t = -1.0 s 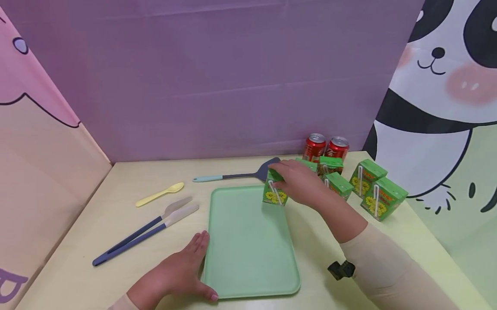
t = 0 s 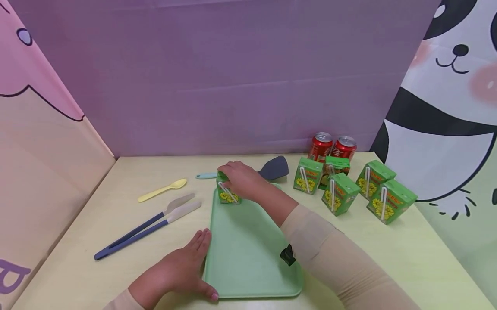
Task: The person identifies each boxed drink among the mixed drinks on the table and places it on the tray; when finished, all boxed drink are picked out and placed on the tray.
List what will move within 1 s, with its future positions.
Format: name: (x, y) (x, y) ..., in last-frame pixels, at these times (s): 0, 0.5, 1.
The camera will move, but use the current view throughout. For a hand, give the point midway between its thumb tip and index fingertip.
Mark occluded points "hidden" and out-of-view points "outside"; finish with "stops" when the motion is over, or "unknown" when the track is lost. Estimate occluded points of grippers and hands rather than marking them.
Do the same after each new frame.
right hand: (231, 178) (256, 160) (305, 161)

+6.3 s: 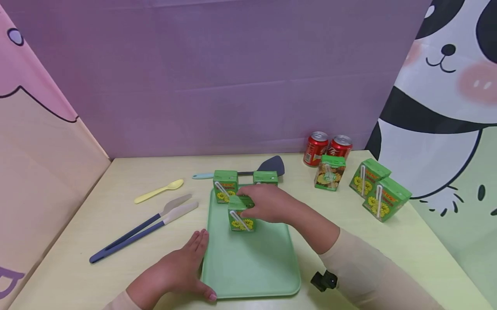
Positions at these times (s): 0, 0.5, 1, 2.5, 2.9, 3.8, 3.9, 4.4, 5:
green chrysanthemum tea carton: (242, 214) (226, 218) stops
green and brown drink carton: (330, 173) (330, 173) (330, 173) (329, 175) (327, 176) (289, 200) (283, 206) (269, 217) (269, 217)
right hand: (249, 204) (234, 207) (243, 192) (332, 166) (330, 168) (292, 192) (287, 196) (273, 208) (279, 196)

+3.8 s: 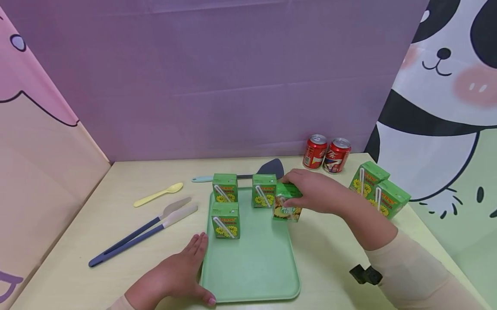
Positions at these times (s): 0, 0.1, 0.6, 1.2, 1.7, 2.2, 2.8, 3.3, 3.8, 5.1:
green and brown drink carton: (287, 202) (282, 207) (268, 219) stops
green chrysanthemum tea carton: (368, 178) (368, 178) (368, 178) (368, 178) (368, 178) (368, 178) (360, 182) (343, 184) (319, 210) (242, 256)
right hand: (291, 195) (286, 198) (272, 210) (278, 198) (336, 161) (375, 169) (366, 172) (345, 175) (323, 199) (248, 244)

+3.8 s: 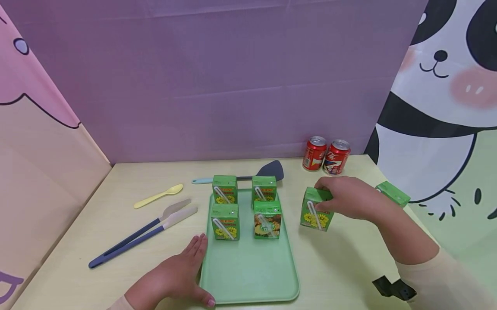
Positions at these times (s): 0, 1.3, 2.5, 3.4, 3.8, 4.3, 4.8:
green chrysanthemum tea carton: (317, 209) (241, 256) (225, 258) stops
green chrysanthemum tea carton: (392, 195) (392, 195) (392, 195) (392, 195) (384, 207) (381, 205) (356, 204)
right hand: (323, 200) (247, 244) (258, 212) (377, 169) (384, 185) (379, 190) (353, 189)

